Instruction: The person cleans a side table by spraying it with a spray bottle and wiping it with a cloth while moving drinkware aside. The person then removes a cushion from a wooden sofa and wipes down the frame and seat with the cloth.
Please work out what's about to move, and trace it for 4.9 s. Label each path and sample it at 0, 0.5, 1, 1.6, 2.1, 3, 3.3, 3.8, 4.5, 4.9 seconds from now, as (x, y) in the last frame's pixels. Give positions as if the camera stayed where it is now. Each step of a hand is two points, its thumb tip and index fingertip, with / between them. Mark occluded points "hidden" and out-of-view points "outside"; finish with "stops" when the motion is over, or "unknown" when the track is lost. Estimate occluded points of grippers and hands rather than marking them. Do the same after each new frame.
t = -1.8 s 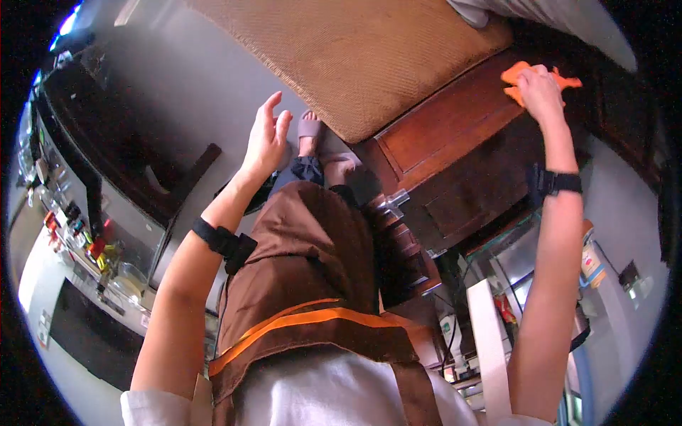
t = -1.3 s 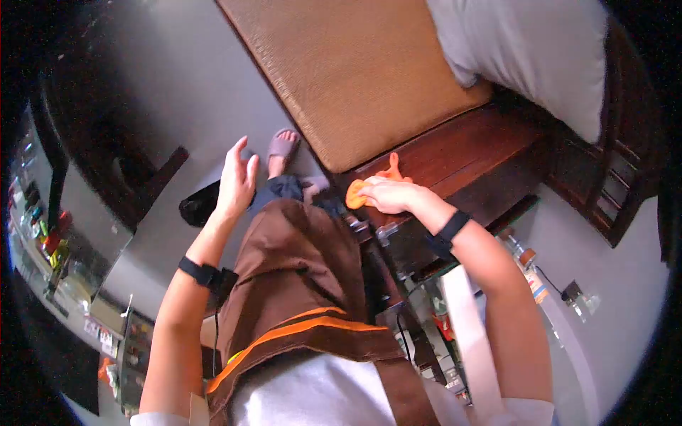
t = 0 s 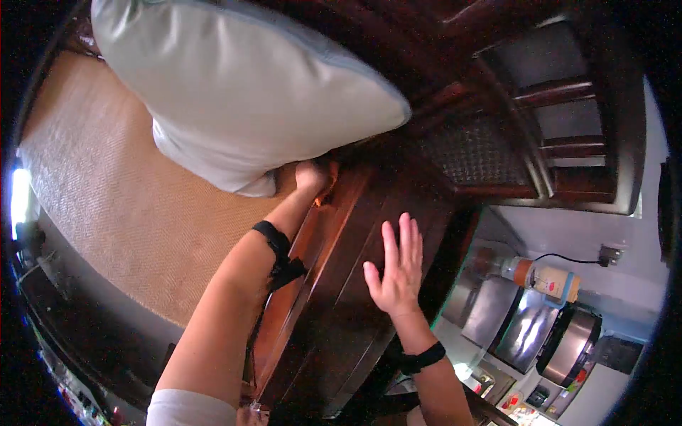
orange cleaning cloth: (327, 181) (457, 142) (419, 167) (403, 165) (466, 218) (600, 193) (530, 202) (553, 190) (548, 173) (523, 197)
left hand: (331, 166)/(317, 171) (454, 178)/(471, 146) (409, 178)/(427, 158) (406, 173)/(421, 167) (451, 231)/(468, 209) unknown
right hand: (366, 259)/(389, 220) (373, 259)/(395, 222) (380, 262)/(403, 226) (382, 259)/(404, 223) (460, 269)/(454, 243) (608, 198)/(597, 181) (553, 202)/(545, 183) (533, 154)/(561, 155) (567, 184)/(577, 184) (530, 208)/(553, 187)

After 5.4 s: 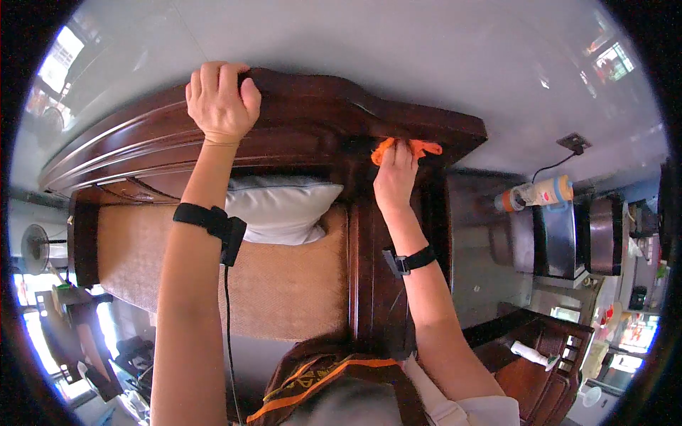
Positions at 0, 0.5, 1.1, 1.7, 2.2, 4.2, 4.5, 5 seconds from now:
orange cleaning cloth: (403, 150) (358, 182) (429, 122) (218, 70) (230, 63) (325, 78) (258, 67) (76, 150)
grey cushion: (279, 209) (279, 209) (279, 209) (263, 216) (257, 387) hidden hidden hidden
left hand: (248, 73)/(244, 66) (249, 73)/(243, 68) (249, 78)/(243, 70) (220, 216)/(217, 211) outside outside outside outside
right hand: (382, 152)/(390, 139) (364, 188)/(366, 165) (413, 124)/(422, 107) (200, 80)/(228, 64) (212, 78)/(250, 70) (346, 47)/(340, 41) (234, 44)/(268, 58) (68, 148)/(78, 146)

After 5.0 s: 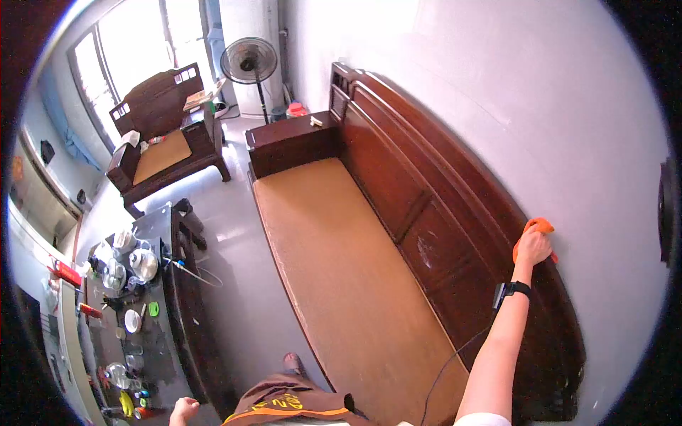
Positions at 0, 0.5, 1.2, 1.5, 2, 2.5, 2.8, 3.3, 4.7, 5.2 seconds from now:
orange cleaning cloth: (535, 234) (443, 125) (362, 69) (344, 71) (334, 103) (331, 90) (336, 96) (338, 98) (348, 83) (329, 78)
left hand: (196, 402)/(195, 401) (197, 274)/(196, 275) (269, 137)/(271, 131) (285, 131)/(283, 123) unknown
right hand: (536, 221)/(537, 234) (439, 117)/(445, 122) (358, 68)/(364, 70) (343, 69)/(348, 68) (336, 105)/(338, 100) (333, 88)/(339, 78) (338, 96)/(341, 89) (343, 93)/(349, 88) (352, 82)/(353, 75) (333, 74)/(334, 69)

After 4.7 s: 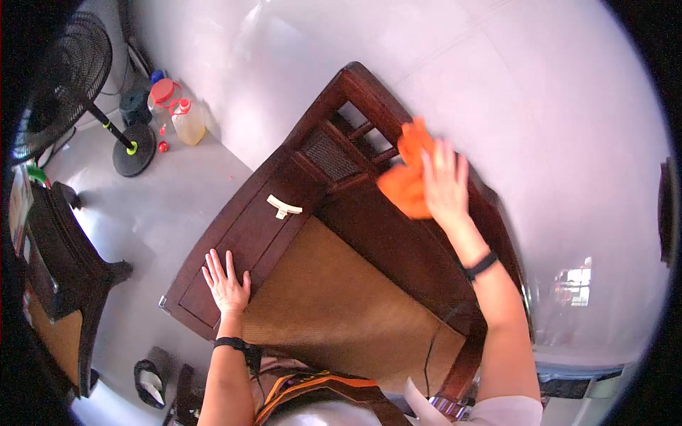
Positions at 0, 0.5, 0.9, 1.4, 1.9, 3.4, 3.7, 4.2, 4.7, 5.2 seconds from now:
orange cleaning cloth: (412, 173) (328, 116) (268, 152) (301, 184) (315, 181) (409, 221) (460, 283) (490, 321) (498, 332) (502, 341)
right hand: (428, 175)/(427, 150) (340, 101)/(339, 80) (274, 148)/(268, 132) (322, 198)/(308, 181) (327, 190)/(321, 173) (407, 231)/(412, 218) (460, 288)/(461, 279) (489, 324)/(490, 318) (497, 335)/(499, 330) (501, 340)/(506, 340)

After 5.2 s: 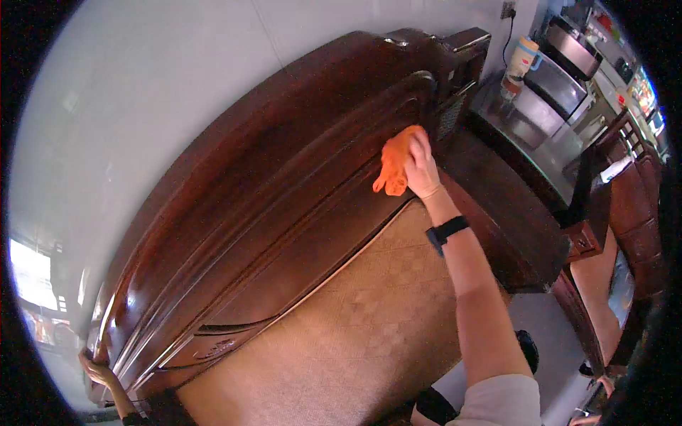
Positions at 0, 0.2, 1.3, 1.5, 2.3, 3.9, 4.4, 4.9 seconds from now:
orange cleaning cloth: (399, 160) (425, 141) (435, 101) (399, 106) (171, 310) (140, 403) (139, 395) (166, 398)
left hand: (85, 353)/(83, 344) (83, 354)/(83, 346) (88, 356)/(88, 349) (90, 356)/(88, 349) (91, 360)/(87, 358) outside stops
right hand: (398, 157)/(400, 142) (414, 136)/(438, 121) (414, 100)/(427, 87) (390, 93)/(395, 84) (181, 319)/(161, 318) (142, 404)/(137, 405) (145, 398)/(139, 396) (166, 401)/(164, 400)

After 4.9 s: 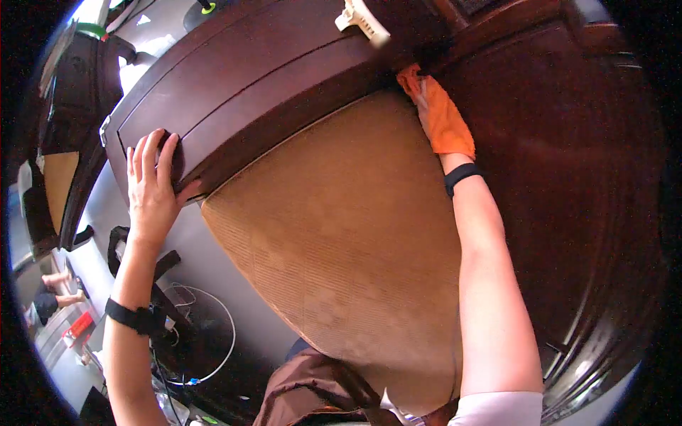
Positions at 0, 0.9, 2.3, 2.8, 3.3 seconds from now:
orange cleaning cloth: (440, 115) (472, 270) (486, 369) (486, 377) (445, 403)
left hand: (189, 179)/(172, 130) (160, 148)/(142, 119) (455, 356)/(455, 353) stops
right hand: (421, 97)/(417, 80) (473, 275)/(477, 261) (486, 369)/(488, 366) (487, 376)/(489, 375) (443, 404)/(444, 403)

